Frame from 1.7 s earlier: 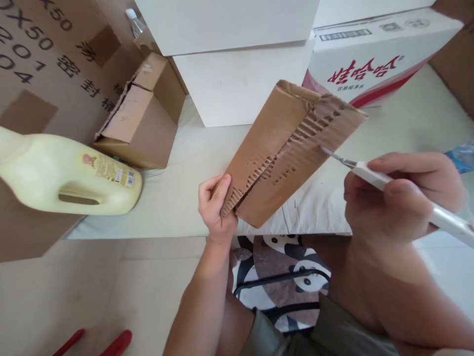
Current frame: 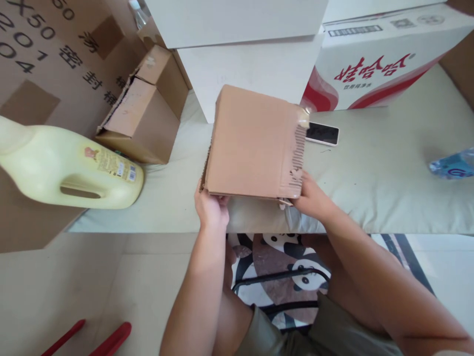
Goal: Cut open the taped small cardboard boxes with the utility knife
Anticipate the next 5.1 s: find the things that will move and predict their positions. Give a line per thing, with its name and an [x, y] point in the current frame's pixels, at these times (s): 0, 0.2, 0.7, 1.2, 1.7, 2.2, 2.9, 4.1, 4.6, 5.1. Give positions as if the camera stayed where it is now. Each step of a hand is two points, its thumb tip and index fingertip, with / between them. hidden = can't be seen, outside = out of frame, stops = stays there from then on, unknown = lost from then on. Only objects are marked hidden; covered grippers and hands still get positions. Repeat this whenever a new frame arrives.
small brown cardboard box: [256, 145] [248, 149] [268, 155] [276, 156] [265, 209] [224, 158] [240, 146] [262, 144] stops
white utility knife: [283, 203] [283, 203] [283, 203] [283, 203] [283, 203] [283, 203] [296, 201] [298, 190] [294, 201] [286, 202]
left hand: [213, 180]/[212, 175] [216, 180]/[212, 172] [232, 185]/[232, 164] [214, 179]/[221, 166] [191, 187]/[218, 172] [165, 177]/[182, 168] [197, 169]/[198, 166] [238, 170]/[231, 164] [227, 172]/[226, 164] unknown
right hand: [280, 190]/[271, 184] [284, 200]/[270, 177] [302, 161]/[298, 169] [316, 162]/[311, 156] [307, 172]/[299, 173] [292, 182]/[295, 175] [290, 202]/[283, 207] [289, 197]/[274, 183] [291, 208]/[273, 196] [283, 209]/[269, 193]

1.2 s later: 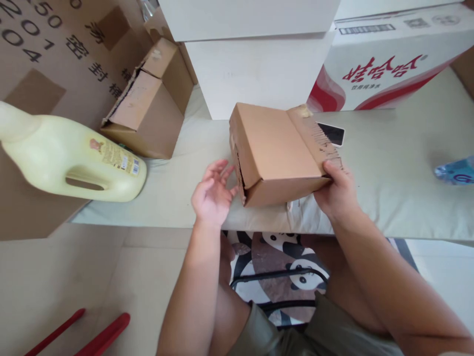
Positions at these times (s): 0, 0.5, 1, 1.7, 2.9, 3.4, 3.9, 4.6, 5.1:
small brown cardboard box: [280, 154] [268, 207] [228, 154] [244, 143] [267, 142] [266, 144] [267, 143] [268, 141] [275, 139]
white utility knife: [290, 206] [290, 206] [290, 206] [288, 195] [289, 190] [286, 201] [280, 202] [269, 212] [268, 211]
left hand: [217, 175]/[225, 162] [196, 182]/[222, 168] [169, 171]/[186, 163] [201, 164]/[202, 162] [242, 167]/[235, 161] [231, 169]/[230, 161] unknown
right hand: [321, 162]/[316, 156] [311, 171]/[303, 172] [295, 181]/[298, 174] [293, 201]/[285, 206] [292, 196]/[277, 182] [293, 207]/[276, 194] [286, 208]/[271, 191] [274, 221]/[263, 196] [278, 225]/[264, 199]

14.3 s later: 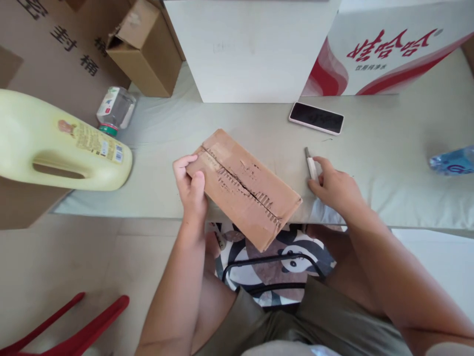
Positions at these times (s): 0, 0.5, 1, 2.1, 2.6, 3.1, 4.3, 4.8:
white utility knife: [313, 170] [376, 166] [327, 207] hidden [293, 160] stops
small brown cardboard box: [244, 190] [293, 212] [287, 220] [294, 216] [278, 198] [265, 184] [258, 163] [253, 188]
left hand: [200, 173]/[194, 160] [248, 189]/[246, 172] [252, 193]/[250, 175] [245, 187]/[244, 171] unknown
right hand: [309, 179]/[310, 161] [381, 167]/[360, 175] [292, 198]/[282, 185] unknown

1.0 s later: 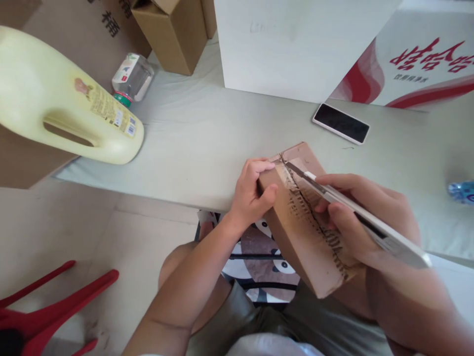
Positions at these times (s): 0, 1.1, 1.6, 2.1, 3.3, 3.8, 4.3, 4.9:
white utility knife: [359, 216] hidden [312, 162] stops
small brown cardboard box: [307, 222] [327, 220] [310, 195] [299, 179] [285, 157] [282, 182] [280, 171] [287, 149]

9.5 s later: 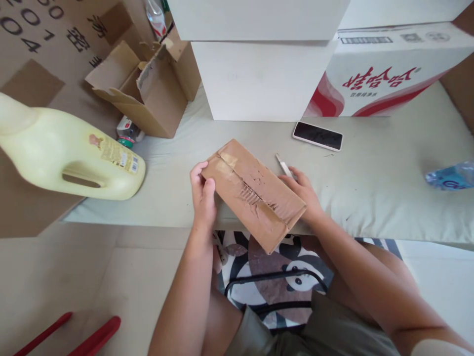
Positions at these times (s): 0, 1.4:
white utility knife: [287, 171] [293, 207]
small brown cardboard box: [253, 195] [267, 209]
left hand: [211, 178]/[206, 165] [230, 194]/[226, 176]
right hand: [282, 190]/[276, 180] [277, 207]/[267, 192]

